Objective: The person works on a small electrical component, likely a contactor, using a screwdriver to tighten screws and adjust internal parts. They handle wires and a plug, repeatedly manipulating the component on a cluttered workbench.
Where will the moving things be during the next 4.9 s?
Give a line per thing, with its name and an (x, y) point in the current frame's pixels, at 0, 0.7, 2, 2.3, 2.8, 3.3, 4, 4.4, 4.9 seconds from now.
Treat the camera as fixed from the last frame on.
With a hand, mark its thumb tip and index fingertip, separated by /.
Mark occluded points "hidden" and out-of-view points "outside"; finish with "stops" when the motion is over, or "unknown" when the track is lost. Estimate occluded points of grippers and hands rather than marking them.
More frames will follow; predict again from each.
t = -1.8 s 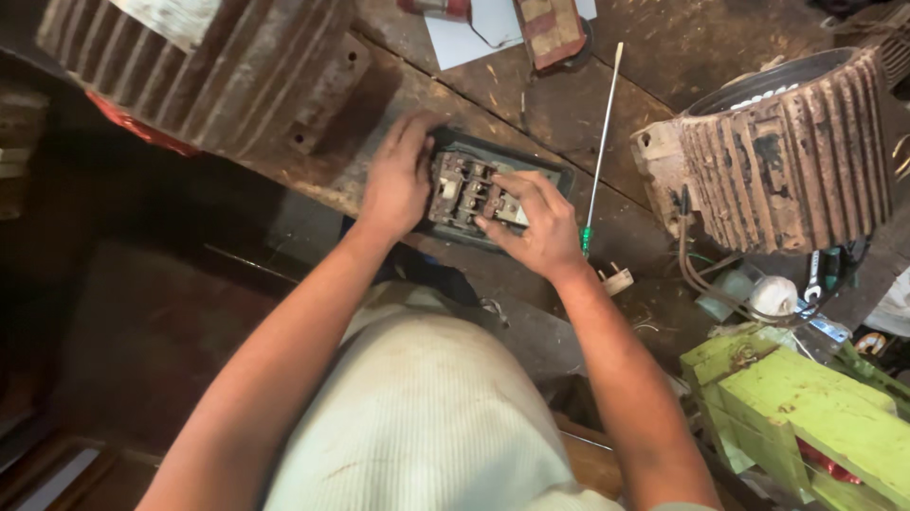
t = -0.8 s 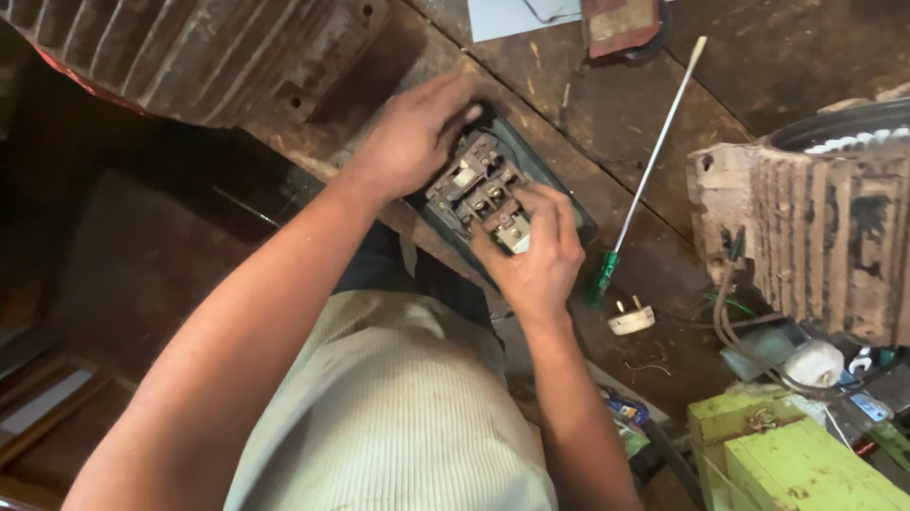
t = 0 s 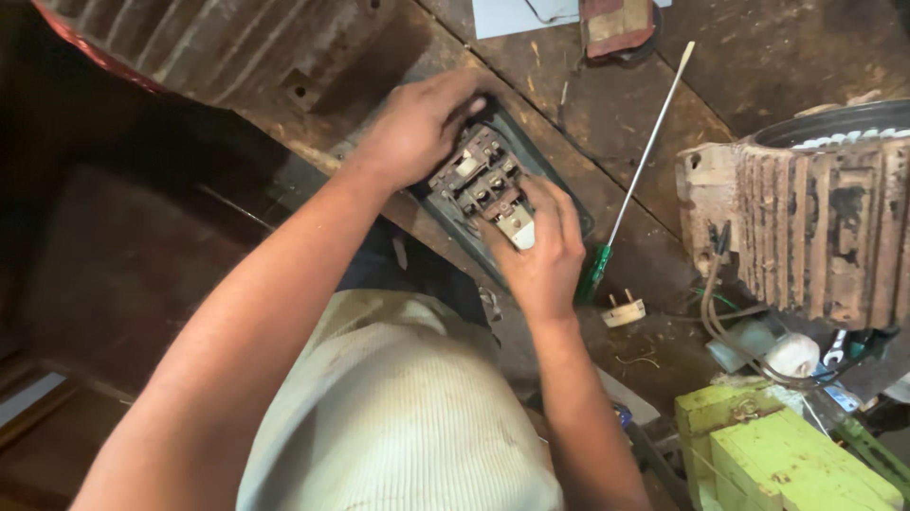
contactor in dark open metal housing: (495, 192) (488, 191) (512, 179) (514, 181) (510, 195) (498, 200) (499, 193) (506, 190) (504, 188)
long green-handled screwdriver: (637, 176) (637, 176) (576, 331) (550, 342) (523, 366) (493, 312) (506, 332) (602, 240) (620, 188)
left hand: (481, 105)/(493, 83) (472, 101)/(492, 65) (465, 227)/(521, 116) (471, 220)/(510, 115) (468, 248)/(529, 120) (567, 155)/(561, 129) (546, 118)/(538, 97) (470, 123)/(471, 94) (467, 100)/(463, 82)
right hand: (486, 225)/(524, 185) (502, 237)/(523, 205) (569, 425)/(589, 395) (538, 435)/(560, 404) (505, 450)/(526, 426) (475, 369)/(496, 349) (496, 388)/(507, 382) (564, 303)/(600, 292) (506, 190)/(562, 183)

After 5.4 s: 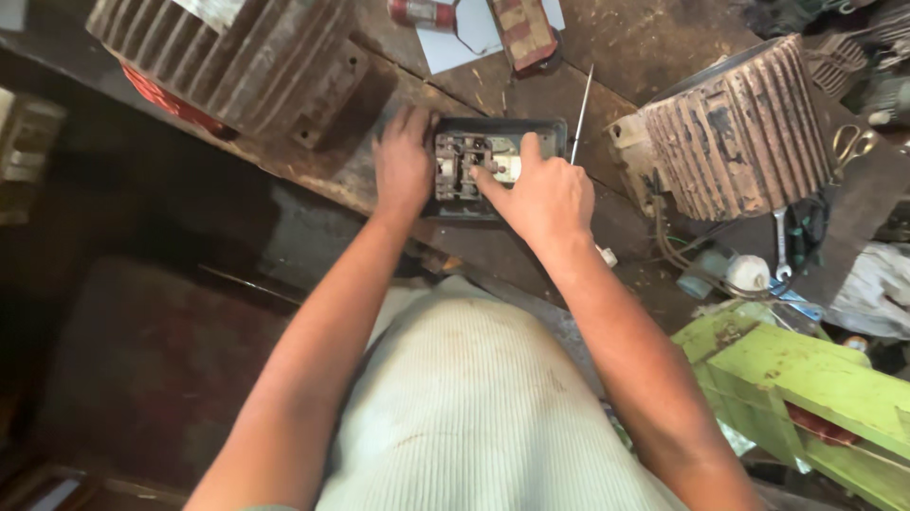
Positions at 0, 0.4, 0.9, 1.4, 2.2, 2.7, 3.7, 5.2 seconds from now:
long green-handled screwdriver: (574, 153) (574, 153) (574, 153) (574, 153) (574, 153) (574, 153) (574, 153) (573, 174)
left hand: (438, 112)/(435, 103) (479, 109)/(477, 98) (472, 116)/(469, 102) (466, 125)/(465, 110) (469, 121)/(468, 110) (472, 117)/(465, 104) (497, 102)/(481, 94) (442, 190)/(393, 150)
right hand: (477, 173)/(530, 154) (480, 216)/(493, 168) (475, 197)/(501, 161) (480, 198)/(503, 166) (480, 198)/(502, 159) (479, 205)/(504, 160) (482, 190)/(489, 178) (537, 259)/(557, 228)

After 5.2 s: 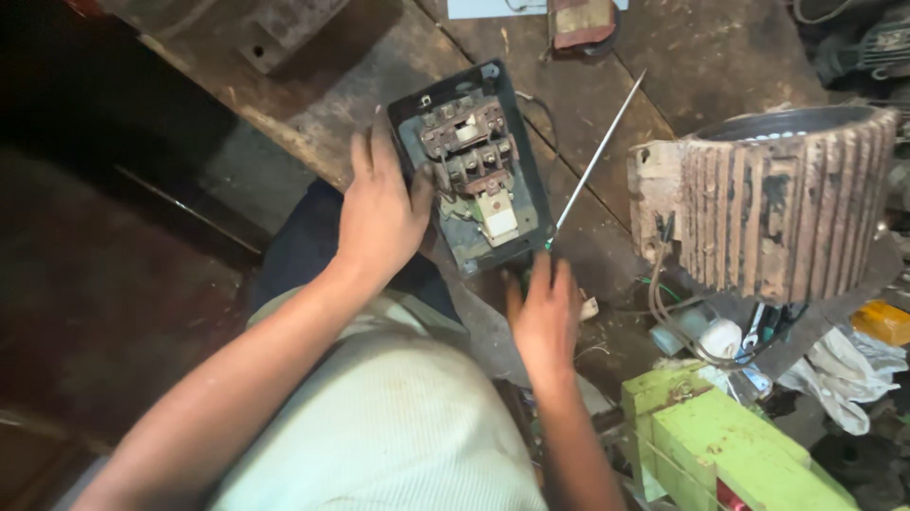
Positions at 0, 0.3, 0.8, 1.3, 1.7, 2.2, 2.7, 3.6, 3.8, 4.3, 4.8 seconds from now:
contactor in dark open metal housing: (473, 166) (474, 174) (477, 167) (478, 161) (479, 162) (478, 166) (478, 168) (448, 156) (448, 155) (442, 154) (440, 156)
long green-handled screwdriver: (579, 190) (640, 210) (615, 318) (571, 278) (592, 256) (626, 314) (661, 354) (591, 196) stops
left hand: (425, 177)/(375, 111) (433, 132)/(437, 65) (464, 230)/(440, 171) (468, 244)/(472, 187) (466, 243)/(471, 189) (472, 238)/(449, 171) (477, 213)/(442, 169) (448, 190)/(437, 132) (449, 191)/(440, 127) (427, 194)/(417, 140) (411, 199)/(409, 153)
right hand: (513, 278)/(545, 250) (643, 303)/(670, 301) (742, 508)/(749, 492) (639, 457)/(668, 414) (619, 346)/(711, 359) (709, 449)/(731, 465) (697, 418)/(726, 464) (512, 100)/(540, 119) (511, 101)/(539, 122) (511, 105)/(536, 120) (510, 116)/(534, 118)

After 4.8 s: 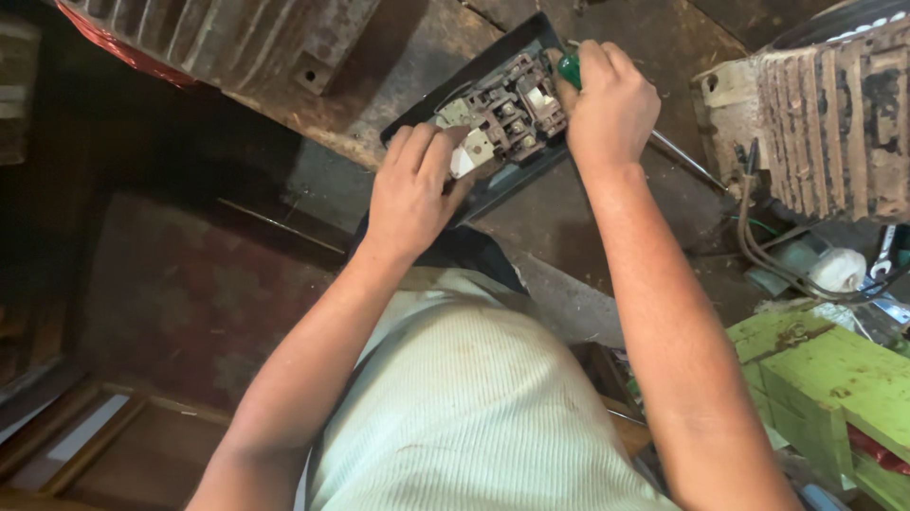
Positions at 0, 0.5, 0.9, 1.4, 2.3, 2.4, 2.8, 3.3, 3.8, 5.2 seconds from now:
contactor in dark open metal housing: (492, 128) (489, 124) (490, 133) (489, 132) (487, 138) (487, 139) (495, 128) (488, 127) (491, 123) (523, 150)
long green-handled screwdriver: (653, 133) (649, 133) (793, 262) (526, 323) (507, 299) (508, 296) (511, 286) (503, 282) (509, 288) (579, 340)
left hand: (471, 176)/(462, 132) (470, 174)/(456, 123) (465, 174)/(452, 122) (465, 171)/(451, 124) (469, 173)/(456, 124) (471, 171)/(461, 128) (472, 166)/(458, 123) (472, 159)/(444, 111) (465, 164)/(450, 108) (474, 181)/(468, 131)
right hand: (557, 70)/(582, 66) (553, 70)/(581, 59) (777, 342)/(818, 328) (538, 402)/(554, 363) (510, 363)/(523, 329) (509, 358)/(522, 328) (513, 351)/(525, 320) (510, 346)/(521, 316) (510, 367)/(524, 330) (563, 417)/(585, 384)

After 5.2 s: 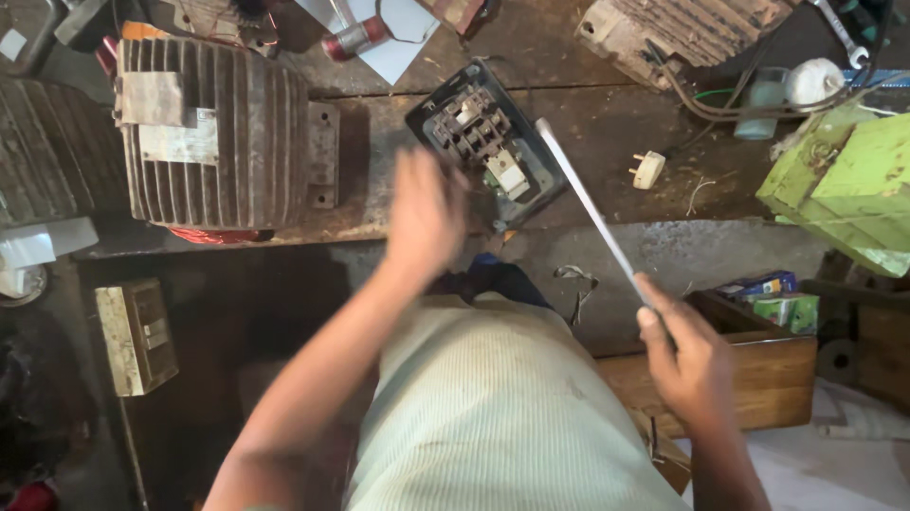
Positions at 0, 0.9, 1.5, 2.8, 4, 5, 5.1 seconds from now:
contactor in dark open metal housing: (486, 145) (443, 167) (446, 167) (452, 154) (438, 147) (437, 143) (439, 140)
long green-handled screwdriver: (611, 244) (525, 275) (514, 272) (519, 107) (511, 100) stops
left hand: (467, 186)/(443, 158) (408, 136)/(395, 119) (438, 147)/(443, 134) (434, 166)/(393, 152) (385, 137)/(377, 125) (428, 128)/(408, 99) (428, 127)/(408, 100)
right hand: (641, 312)/(641, 276) (555, 333)/(552, 297) (548, 328)/(543, 296) (551, 167)/(552, 132) (448, 177)/(455, 130) (440, 168)/(446, 124) (442, 166)/(448, 122)

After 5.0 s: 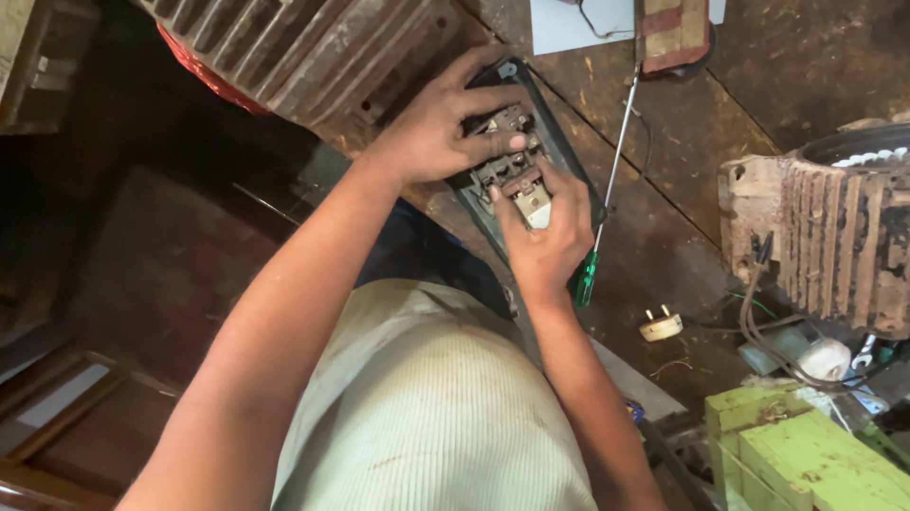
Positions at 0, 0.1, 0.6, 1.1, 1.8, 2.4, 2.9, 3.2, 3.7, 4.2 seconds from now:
left hand: (520, 148)/(525, 98) (521, 148)/(526, 100) (521, 144)/(525, 98) (525, 141)/(526, 94) (529, 131)/(529, 100) (519, 84)/(523, 45) stops
right hand: (497, 192)/(540, 163) (499, 190)/(543, 162) (502, 198)/(548, 165) (509, 199)/(547, 187) (507, 206)/(552, 191) (511, 204)/(550, 192) (513, 209)/(549, 188) (513, 204)/(562, 174) (503, 191)/(554, 165) (508, 197)/(553, 162)

